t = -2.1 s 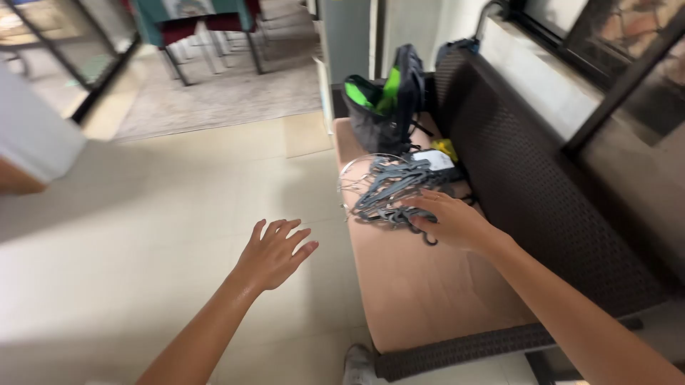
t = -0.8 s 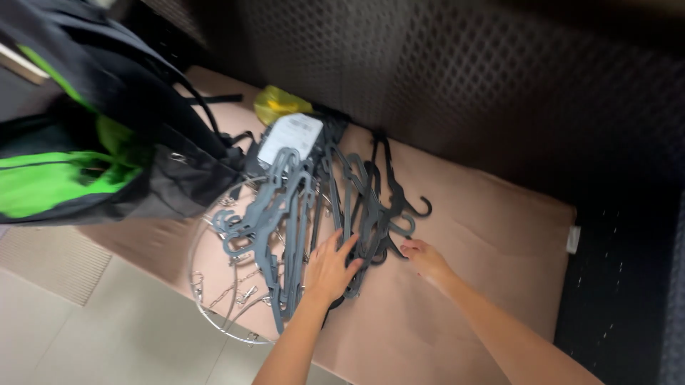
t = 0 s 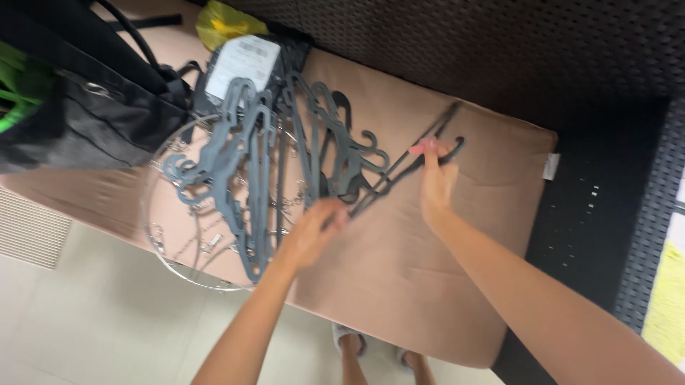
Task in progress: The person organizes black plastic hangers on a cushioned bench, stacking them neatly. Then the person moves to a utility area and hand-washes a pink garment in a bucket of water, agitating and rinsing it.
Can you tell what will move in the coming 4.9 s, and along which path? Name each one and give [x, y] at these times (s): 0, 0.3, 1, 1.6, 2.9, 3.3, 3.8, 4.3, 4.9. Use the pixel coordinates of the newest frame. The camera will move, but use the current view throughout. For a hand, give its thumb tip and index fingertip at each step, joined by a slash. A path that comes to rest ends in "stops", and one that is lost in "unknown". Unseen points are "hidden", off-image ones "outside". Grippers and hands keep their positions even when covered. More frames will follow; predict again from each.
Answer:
bunch of black plastic hangers: [412, 166] [472, 172] [479, 225] [502, 170] [492, 243] [521, 239] [516, 250] [533, 253] [527, 254]
grey plastic hanger: [340, 144] [340, 144] [364, 137] hidden hidden hidden hidden hidden hidden
grey plastic hanger: hidden hidden [352, 154] [352, 154] [363, 183] [383, 178] [452, 208] [452, 226] [473, 229]
black plastic hanger: hidden hidden [375, 182] [375, 182] [375, 182] [375, 182] [375, 182] [394, 193] [489, 234]
left hand: [343, 220]/[341, 209] [346, 214]/[327, 176] [345, 218]/[343, 187] [306, 223]/[307, 209] [326, 243]/[323, 219] [352, 245]/[340, 238] [364, 234]/[353, 220] [361, 269]/[361, 254] [429, 298]/[417, 257]
right hand: [430, 142]/[417, 151] [484, 144]/[467, 146] [452, 149]/[439, 151] [473, 161]/[454, 163] [465, 202]/[433, 212] [502, 178]/[472, 175] [475, 206]/[462, 208] [474, 223]/[469, 224] [491, 234]/[502, 222]

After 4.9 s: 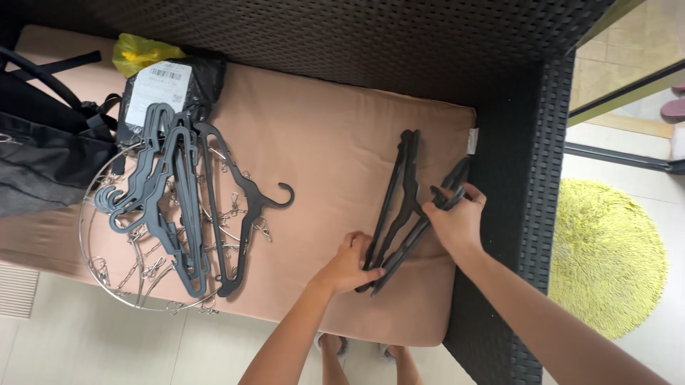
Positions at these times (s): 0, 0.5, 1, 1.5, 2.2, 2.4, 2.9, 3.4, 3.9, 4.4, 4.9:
bunch of black plastic hangers: [425, 222] [410, 221] [395, 223] [404, 207] [311, 228] [297, 228] [354, 228] [387, 228] [383, 224] [370, 211] [391, 215]
black plastic hanger: [402, 209] [413, 222] [398, 230] hidden hidden hidden hidden hidden hidden hidden hidden
black plastic hanger: [240, 205] [240, 205] [240, 205] [240, 205] [240, 205] [245, 208] [312, 236] stops
bunch of blue-grey plastic hangers: [167, 207] [167, 207] [167, 207] [167, 207] [148, 208] [156, 194] [259, 197] [264, 187] [315, 204] [325, 204] [341, 216]
left hand: [381, 274]/[368, 238] [402, 258]/[368, 225] [398, 256]/[373, 223] [283, 222]/[276, 215] [219, 246]/[162, 254] [216, 251]/[172, 249] [273, 260]/[235, 232] [271, 223]/[258, 219] [314, 246]/[299, 244] [327, 237]/[313, 239] [345, 247]/[330, 245]
right hand: [429, 206]/[439, 194] [452, 222]/[447, 201] [442, 203]/[438, 221] [377, 210]/[378, 210] [274, 240]/[298, 236] [259, 238]/[279, 234] [313, 213]/[319, 200] [346, 207]/[365, 219] [336, 200]/[352, 185] [346, 175]/[355, 167] [358, 184]/[368, 172]

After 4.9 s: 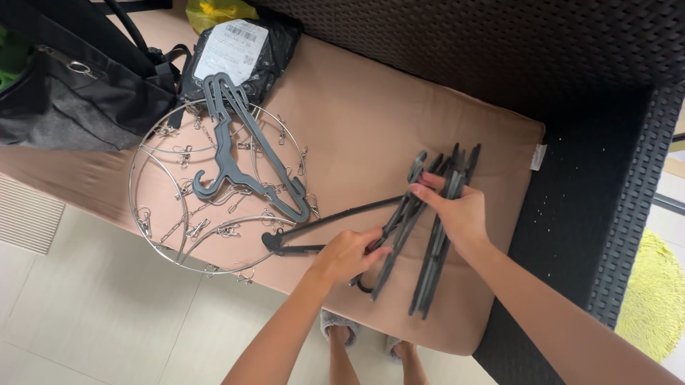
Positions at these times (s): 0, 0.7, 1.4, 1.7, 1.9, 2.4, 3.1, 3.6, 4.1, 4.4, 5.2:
bunch of black plastic hangers: [443, 227] [479, 237] [471, 217] [462, 214] [449, 224] [480, 215] [397, 210] [376, 205] [374, 185] [396, 195] [476, 246]
black plastic hanger: [342, 227] [342, 227] [342, 227] [342, 227] [343, 232] [377, 211] [375, 201] [361, 202] [359, 188] hidden hidden
bunch of blue-grey plastic hangers: [402, 219] [392, 200] [439, 211] [434, 227] hidden hidden hidden hidden hidden hidden hidden
small stack of blue-grey hangers: [244, 155] [244, 155] [244, 155] [244, 155] [244, 155] [244, 155] [244, 155] [237, 159] [317, 151] [368, 180] [485, 230]
left hand: [389, 250]/[372, 246] [379, 240]/[368, 240] [403, 256]/[394, 255] [399, 264]/[391, 260] [357, 258]/[359, 224] [375, 245]/[371, 224] [318, 208]/[322, 201] [284, 209]/[265, 204] [300, 222]/[291, 214] [349, 251]/[346, 232] [449, 307]/[443, 251]
right hand: [416, 189]/[425, 178] [471, 199]/[483, 216] [442, 187]/[453, 183] [441, 191]/[444, 191] [457, 194]/[453, 194] [464, 215]/[470, 203] [389, 188]/[394, 189] [371, 197]/[373, 194] [365, 177]/[372, 168] [388, 177]/[399, 177] [519, 250]/[526, 250]

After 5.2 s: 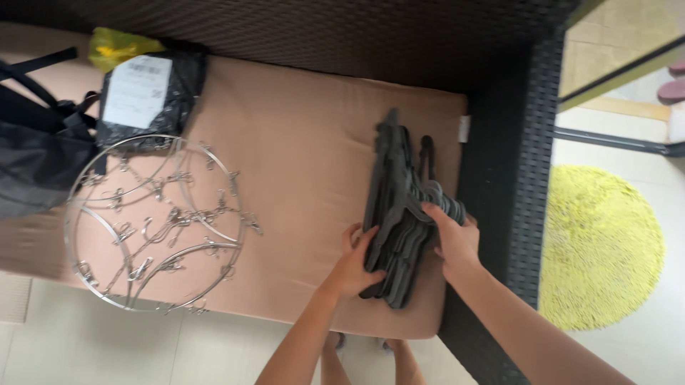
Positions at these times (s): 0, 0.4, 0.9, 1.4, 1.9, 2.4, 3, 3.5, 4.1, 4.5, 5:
left hand: [384, 275]/[373, 225] [382, 268]/[385, 236] [379, 256]/[355, 217] [430, 227]/[450, 199] [441, 224]/[461, 200] [450, 227]/[473, 203] [449, 231]/[473, 211] [457, 233]/[481, 212] [456, 226]/[492, 207] [405, 186]/[438, 142] unknown
right hand: [425, 209]/[443, 208] [435, 218]/[466, 236] [434, 236]/[416, 244] [514, 213]/[537, 180] [523, 211]/[533, 179] [523, 210]/[533, 179] [522, 212]/[532, 180] [521, 212]/[531, 180] [519, 211]/[528, 177] [582, 179]/[558, 154] unknown

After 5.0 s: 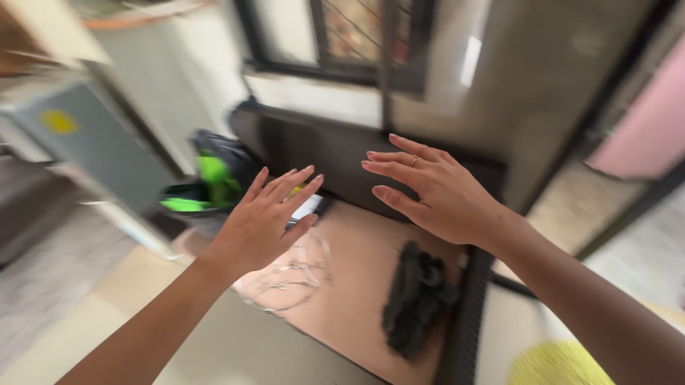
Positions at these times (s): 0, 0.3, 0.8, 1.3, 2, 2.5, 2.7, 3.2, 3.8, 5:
round metal clip hanger: [284, 267] [284, 267] [284, 267] [284, 267] [284, 267] [284, 267] [284, 267] [284, 267] [284, 267] [256, 192]
left hand: [312, 219]/[317, 177] [177, 275]/[174, 208] [168, 378]/[171, 289] [475, 311]/[487, 233] [243, 345]/[236, 286] [170, 262]/[166, 234] [195, 238]/[194, 219] [235, 240]/[235, 235] [278, 261]/[281, 253] [276, 174]/[273, 178]
right hand: [377, 195]/[367, 168] [222, 230]/[207, 179] [258, 339]/[240, 250] outside [428, 281]/[398, 235] [280, 208]/[273, 193] [278, 195]/[273, 185] [285, 221]/[280, 218] [303, 250]/[297, 246] [283, 208]/[291, 191]

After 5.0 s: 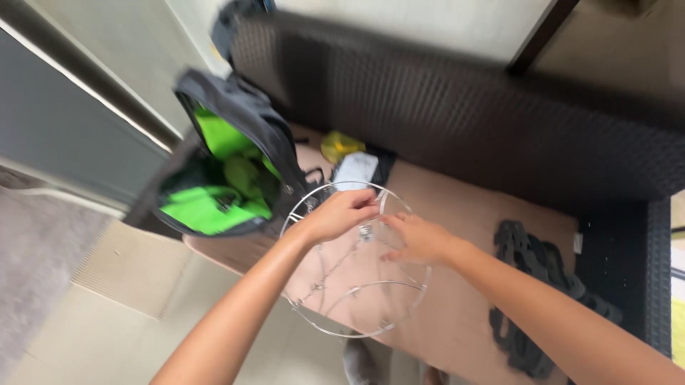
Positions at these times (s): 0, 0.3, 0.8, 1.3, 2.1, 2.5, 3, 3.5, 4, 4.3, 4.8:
round metal clip hanger: [355, 260] [408, 241] [480, 231] [480, 222] [442, 217] [470, 232] [606, 314] [634, 318] [530, 295] [456, 280] [482, 292]
left hand: [377, 211]/[368, 214] [414, 158]/[400, 162] [379, 163]/[346, 132] [352, 123]/[338, 96] [352, 100]/[358, 114] [343, 137]/[346, 131] [561, 174]/[539, 154] [676, 209]/[635, 208] [506, 265]/[504, 269] [456, 263]/[450, 257] [579, 252]/[579, 237]
right hand: [384, 261]/[382, 220] [396, 190]/[402, 198] [531, 118]/[506, 133] [666, 35]/[591, 93] [630, 86]/[592, 136] [684, 50]/[599, 108] [635, 99]/[567, 161] [578, 219]/[554, 233] [592, 280]/[577, 270] [632, 289]/[616, 280] outside

